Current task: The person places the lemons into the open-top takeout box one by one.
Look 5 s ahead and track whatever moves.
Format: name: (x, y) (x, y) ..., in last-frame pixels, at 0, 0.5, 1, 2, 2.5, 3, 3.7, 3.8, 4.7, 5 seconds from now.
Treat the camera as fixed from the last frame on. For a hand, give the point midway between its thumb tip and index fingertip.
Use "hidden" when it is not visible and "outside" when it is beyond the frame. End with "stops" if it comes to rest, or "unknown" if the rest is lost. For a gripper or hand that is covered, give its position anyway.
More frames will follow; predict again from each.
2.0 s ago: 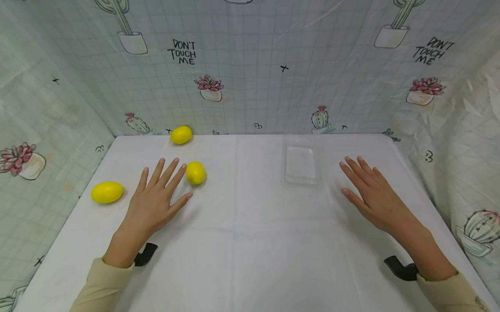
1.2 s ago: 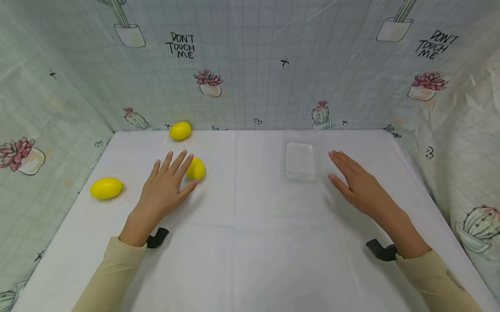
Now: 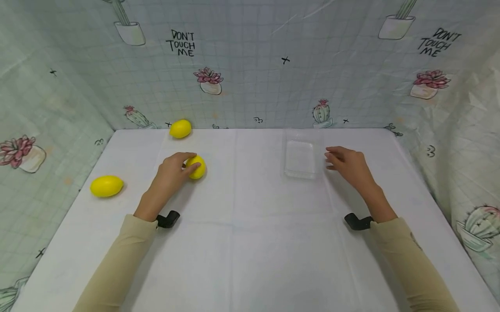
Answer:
yellow lemon: (197, 167) (204, 166) (216, 166) (225, 182) (224, 184) (220, 192) (230, 175) (231, 172) (253, 163) (261, 159)
left hand: (195, 160) (200, 167) (213, 169) (223, 182) (220, 187) (217, 192) (230, 177) (231, 175) (254, 166) (264, 162)
right hand: (326, 153) (324, 151) (324, 152) (322, 151) (320, 153) (318, 151) stops

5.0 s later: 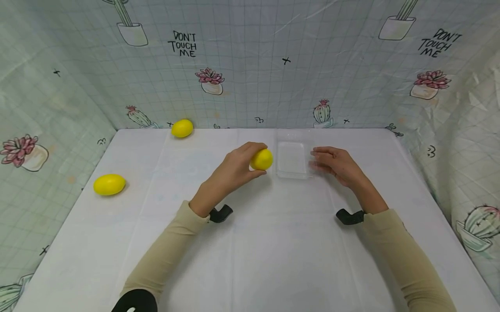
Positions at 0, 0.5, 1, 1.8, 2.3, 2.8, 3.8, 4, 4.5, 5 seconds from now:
yellow lemon: (262, 159) (276, 151) (287, 145) (297, 137) (295, 136) (299, 135) (291, 150) stops
left hand: (265, 161) (279, 153) (290, 147) (299, 139) (296, 138) (300, 135) (294, 132) (278, 137) (231, 149) (188, 158)

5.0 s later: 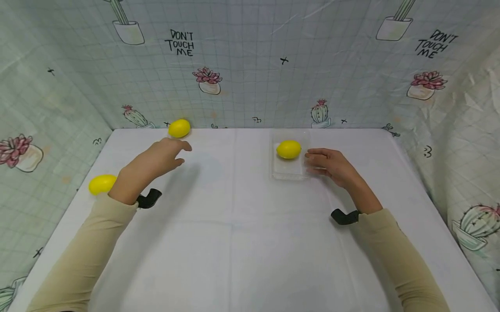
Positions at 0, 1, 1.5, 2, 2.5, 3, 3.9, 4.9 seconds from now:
yellow lemon: (102, 185) (102, 185) (106, 187) (109, 189) (112, 189) (123, 183) (156, 169) (184, 162)
left hand: (185, 158) (124, 168) unknown

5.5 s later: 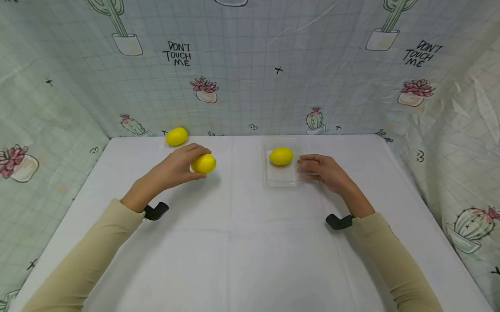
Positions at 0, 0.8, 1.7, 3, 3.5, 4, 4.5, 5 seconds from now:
yellow lemon: (204, 164) (219, 164) (236, 164) (262, 154) (274, 148) (282, 142) (284, 137) (286, 134)
left hand: (205, 167) (221, 168) (237, 167) (262, 156) (274, 149) (282, 143) (285, 138) (287, 134)

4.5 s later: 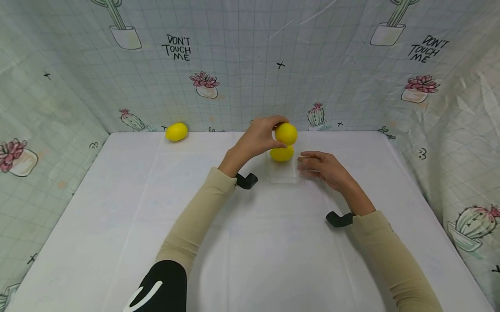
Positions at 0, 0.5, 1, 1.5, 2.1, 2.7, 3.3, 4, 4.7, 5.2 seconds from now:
yellow lemon: (286, 134) (287, 131) (289, 130) (284, 147) stops
yellow lemon: (177, 132) (177, 132) (177, 132) (177, 132) (177, 132) (177, 132) (181, 131) (182, 136) (185, 144) (188, 149)
left hand: (287, 135) (288, 131) (289, 130) (291, 134) (272, 135) (229, 137) (184, 124) (175, 132) (178, 142) (185, 149)

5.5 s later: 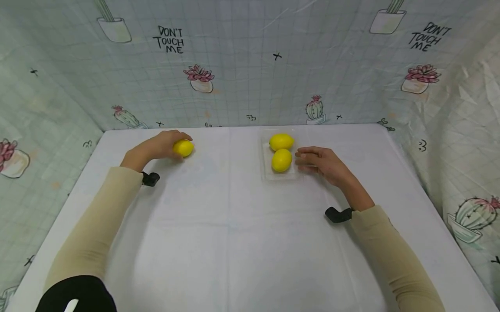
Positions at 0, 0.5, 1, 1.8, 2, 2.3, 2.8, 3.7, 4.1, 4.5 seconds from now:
yellow lemon: (184, 148) (183, 155) (184, 153) (190, 150) (191, 149) (196, 148) (209, 152) (233, 153) (237, 153) (240, 154)
left hand: (185, 149) (184, 156) (187, 155) (191, 151) (192, 150) (197, 149) (212, 154) (235, 155) (240, 156) (243, 156)

